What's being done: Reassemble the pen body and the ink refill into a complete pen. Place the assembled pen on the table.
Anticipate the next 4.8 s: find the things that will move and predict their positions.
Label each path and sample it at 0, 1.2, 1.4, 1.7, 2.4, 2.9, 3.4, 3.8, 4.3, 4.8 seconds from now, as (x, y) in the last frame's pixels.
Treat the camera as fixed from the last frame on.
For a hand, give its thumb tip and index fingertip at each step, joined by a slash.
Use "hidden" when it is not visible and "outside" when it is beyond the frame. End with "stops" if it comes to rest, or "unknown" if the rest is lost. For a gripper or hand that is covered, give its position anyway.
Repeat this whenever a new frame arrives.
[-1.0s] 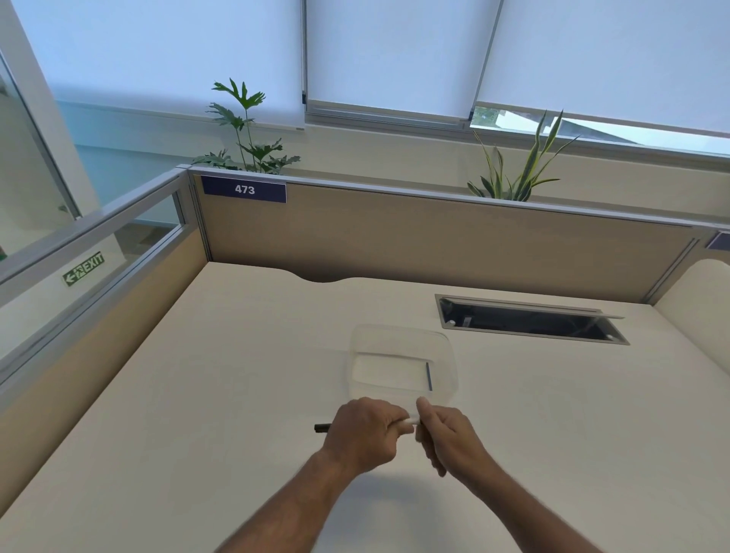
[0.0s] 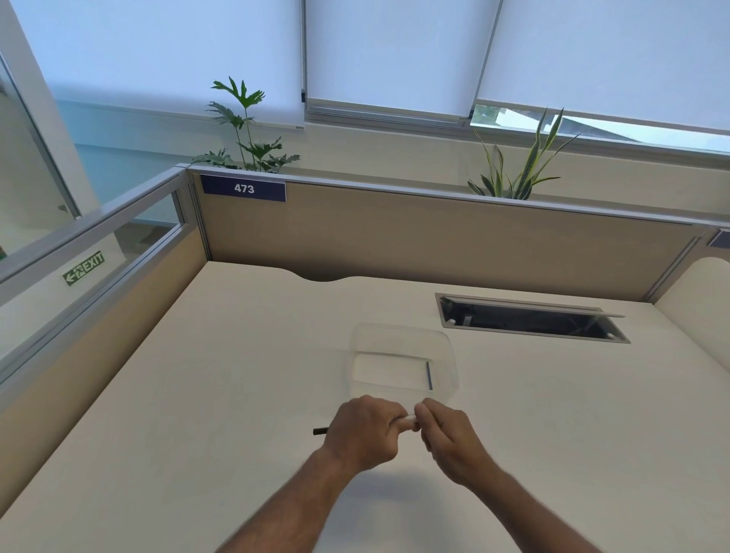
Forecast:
white pen with black cap: (370, 426) (369, 420) (372, 420) (392, 426) (412, 449) (412, 438) (431, 413) (445, 410) (456, 425) (454, 427)
left hand: (406, 414)/(399, 425) (403, 432)/(402, 431) (408, 426)/(405, 425) (413, 428)/(410, 424) (413, 446)/(416, 445) (424, 432)/(403, 412) (371, 467)/(332, 413) (373, 472)/(336, 415) (372, 470)/(334, 415) (370, 467)/(332, 412)
right hand: (419, 403)/(419, 435) (418, 422)/(426, 445) (420, 416)/(429, 444) (412, 417)/(411, 441) (412, 450)/(391, 421) (402, 439)/(405, 450) (428, 417)/(413, 406) (444, 391)/(432, 414) (470, 377)/(466, 435) (469, 377)/(461, 433)

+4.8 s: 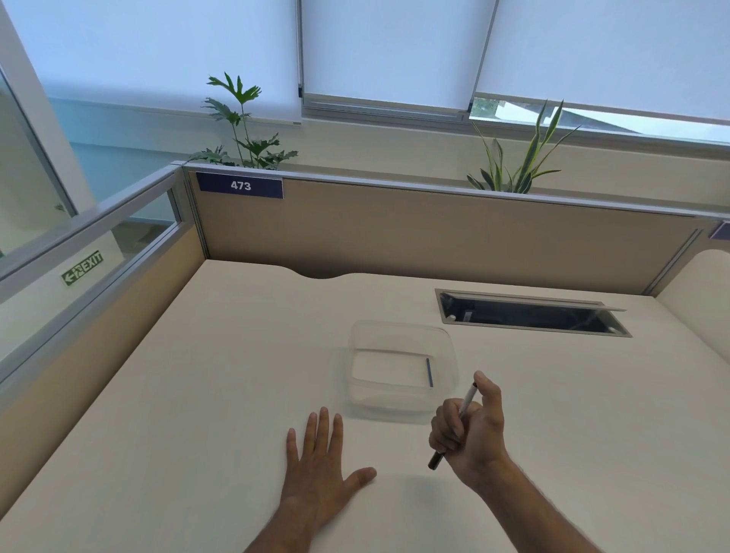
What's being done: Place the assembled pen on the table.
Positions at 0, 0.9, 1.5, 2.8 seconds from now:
white pen with black cap: (455, 424) (452, 438) (439, 454) (429, 467)
right hand: (469, 374)/(462, 431) (453, 445)/(454, 439) (443, 462)/(451, 473) (425, 470)/(432, 483)

